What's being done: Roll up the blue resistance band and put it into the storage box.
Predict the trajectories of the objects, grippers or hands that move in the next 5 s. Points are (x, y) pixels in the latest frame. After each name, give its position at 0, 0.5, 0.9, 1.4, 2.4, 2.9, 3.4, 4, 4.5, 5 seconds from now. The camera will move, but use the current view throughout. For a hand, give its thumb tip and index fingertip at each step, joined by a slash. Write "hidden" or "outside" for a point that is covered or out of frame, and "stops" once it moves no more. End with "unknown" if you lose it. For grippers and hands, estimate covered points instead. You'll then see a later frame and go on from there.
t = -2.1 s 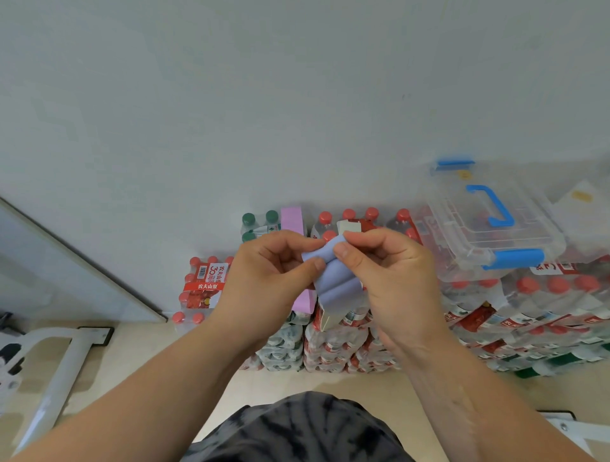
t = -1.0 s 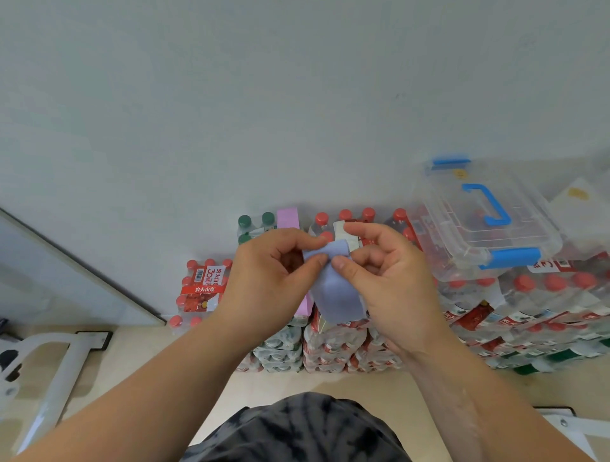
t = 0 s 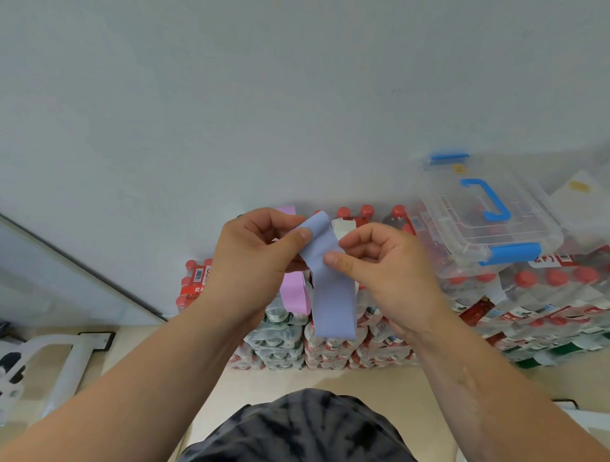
blue resistance band: (331, 276) (333, 273) (329, 269) (338, 280) (338, 272) (340, 271) (339, 269) (341, 262) (339, 264) (338, 255)
left hand: (305, 231)/(306, 230) (309, 227)/(311, 228) (306, 242)/(312, 235) (322, 255)/(327, 253) (323, 248)/(329, 232) (326, 246)/(332, 228) (326, 247)/(331, 222) (327, 242)/(329, 220) (334, 248)/(335, 227) (332, 248)/(332, 235)
right hand: (324, 257)/(340, 246) (328, 248)/(346, 262) (329, 251)/(343, 232) (338, 242)/(345, 225) (341, 236)/(342, 224) (343, 230)/(344, 222) (342, 229)/(339, 220) (349, 233)/(348, 217) (349, 231)/(348, 228) (344, 239)/(348, 215)

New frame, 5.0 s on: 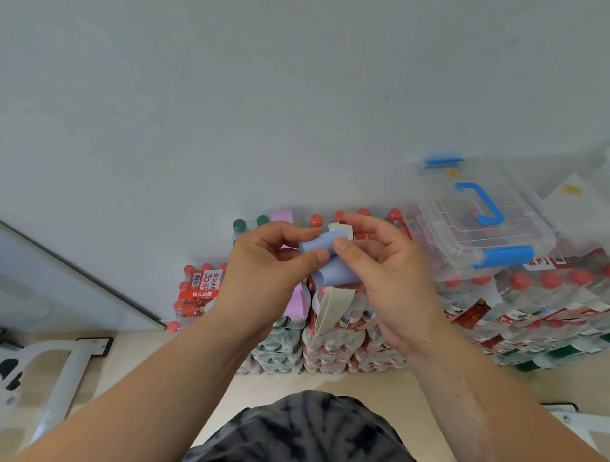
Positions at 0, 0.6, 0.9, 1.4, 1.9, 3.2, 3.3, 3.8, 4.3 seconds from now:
blue resistance band: (331, 259) (347, 268) (340, 255) (334, 227) (380, 229) outside outside outside outside
left hand: (325, 253)/(325, 240) (334, 265)/(336, 266) (331, 256)/(337, 229) (330, 239)/(343, 219) (386, 246)/(395, 228) outside outside outside outside
right hand: (337, 244)/(341, 219) (351, 246)/(352, 238) (351, 249)/(346, 228) (340, 226)/(370, 195) (377, 230)/(404, 210) outside outside outside outside

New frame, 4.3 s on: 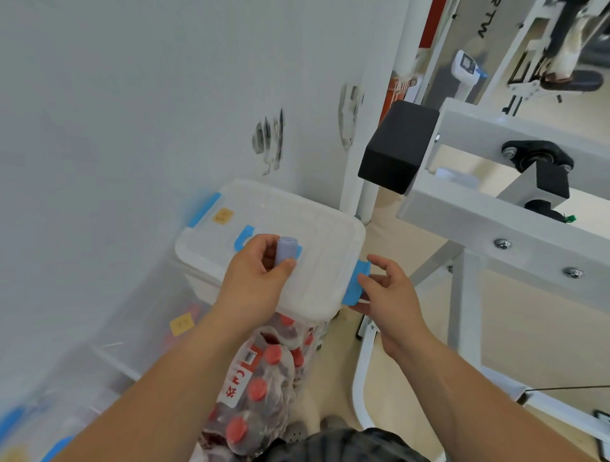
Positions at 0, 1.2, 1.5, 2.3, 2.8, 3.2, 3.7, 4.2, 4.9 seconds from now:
blue resistance band: (287, 251) (187, 242) (190, 244) (231, 249) (233, 251) (234, 253) (229, 256) (246, 280) (272, 278)
white box lid with blue handle: (272, 248) (288, 237) (287, 240) (282, 244) (283, 244) (283, 244) (284, 245) (279, 228) (291, 212)
left hand: (289, 256)/(288, 243) (193, 237)/(191, 240) (194, 235)/(193, 239) (239, 240)/(240, 240) (237, 252)/(235, 237) (239, 255)/(232, 233) (233, 254)/(233, 237) (251, 283)/(251, 261) (275, 279)/(274, 273)
right hand: (362, 271)/(367, 254) (216, 243)/(221, 214) (214, 242)/(215, 210) (285, 251)/(290, 229) (284, 263)/(294, 261) (295, 270)/(300, 262) (308, 231)/(310, 242) (307, 207)/(309, 218) (325, 188)/(326, 199)

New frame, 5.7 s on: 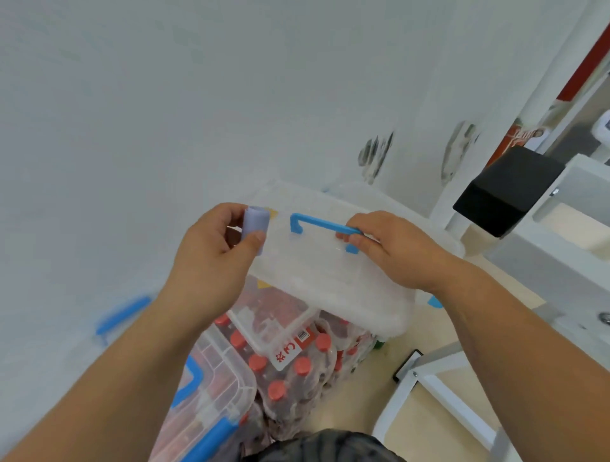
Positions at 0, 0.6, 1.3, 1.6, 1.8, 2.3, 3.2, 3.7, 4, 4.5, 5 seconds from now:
blue resistance band: (254, 227) (216, 238) (332, 218) (363, 213) (365, 217) (318, 250) (317, 249) (316, 248) (318, 246) (338, 250) (338, 250)
white box lid with blue handle: (324, 259) (237, 324) (242, 308) stops
translucent white storage box: (391, 217) (391, 217) (391, 217) (391, 217) (391, 217) (373, 219) (374, 220) (374, 225) (374, 227) (378, 234) (378, 241)
left hand: (256, 226)/(262, 217) (220, 238)/(221, 227) (335, 220)/(339, 214) (370, 217)/(369, 208) (344, 214)/(337, 198) (326, 238)/(310, 218) (326, 236)/(309, 215) (326, 236)/(309, 215) (325, 237)/(308, 214) (326, 234)/(310, 209) (297, 243)/(288, 222)
right hand: (351, 235)/(345, 242) (255, 278)/(246, 278) (338, 215)/(337, 222) (356, 205)/(361, 216) (359, 206)/(370, 223) (316, 251)/(324, 252) (319, 249)/(318, 248) (332, 257)/(320, 251) (342, 262)/(319, 253) (345, 236)/(332, 231) (324, 226)/(315, 221)

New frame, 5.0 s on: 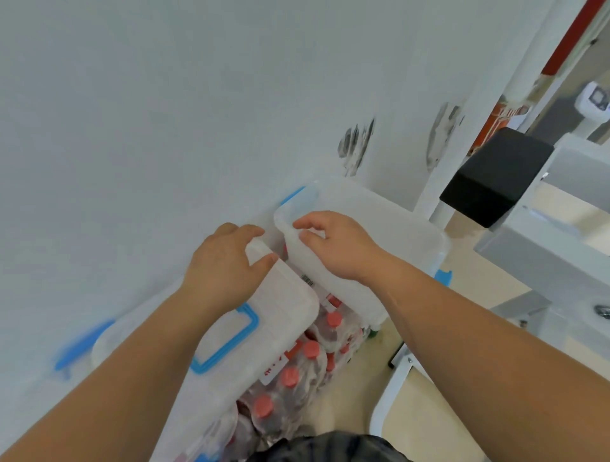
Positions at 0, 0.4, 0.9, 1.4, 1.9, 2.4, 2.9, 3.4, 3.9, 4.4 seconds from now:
blue resistance band: (321, 251) (321, 251) (360, 282) (362, 260) (395, 225) (395, 231) (377, 252) (383, 259) (387, 269) (386, 264)
translucent white storage box: (360, 246) (356, 253) (356, 241) (356, 241) (387, 254) stops
left hand: (273, 251)/(263, 227) (299, 252)/(295, 225) (347, 253)/(331, 245) (348, 244)/(336, 224) (400, 175)/(410, 172) (396, 171)/(411, 141) (375, 223)/(389, 212) (379, 233)/(385, 219) (384, 243)/(396, 240) (383, 249)/(391, 228)
right hand: (302, 230)/(293, 224) (345, 239)/(333, 235) (396, 297)/(391, 287) (376, 237)/(372, 238) (408, 168)/(411, 159) (429, 170)/(432, 153) (396, 229)/(394, 210) (408, 226)/(403, 214) (407, 241)/(405, 231) (410, 243)/(410, 226)

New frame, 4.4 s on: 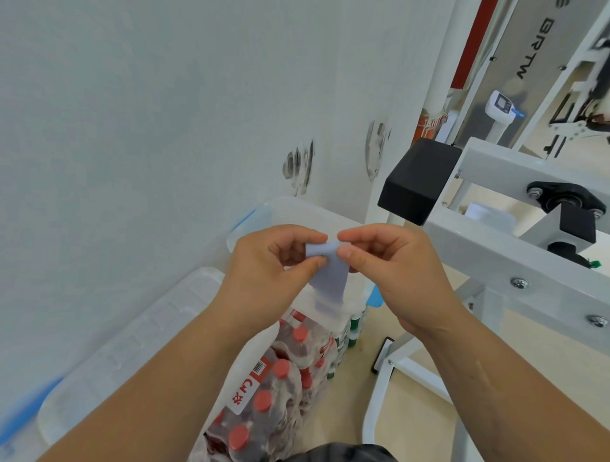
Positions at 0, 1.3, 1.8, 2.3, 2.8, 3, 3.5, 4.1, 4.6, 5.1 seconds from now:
blue resistance band: (328, 271) (345, 264) (346, 262) (344, 258) (345, 262) (347, 270) (352, 263) (349, 262) (349, 269) (348, 251)
left hand: (319, 258)/(323, 238) (329, 236)/(336, 221) (328, 239)/(342, 243) (333, 237)/(337, 234) (335, 249)/(339, 230) (332, 235)/(333, 233) (333, 235)/(335, 225) (325, 237)/(342, 251) (324, 237)/(333, 246) (333, 235)/(342, 213)
right hand: (341, 249)/(339, 234) (353, 239)/(348, 226) (353, 242)/(352, 221) (352, 241)/(356, 221) (359, 238)/(360, 228) (354, 248)/(353, 232) (360, 231)/(362, 213) (354, 232)/(351, 220) (347, 248)/(348, 225) (351, 232)/(368, 225)

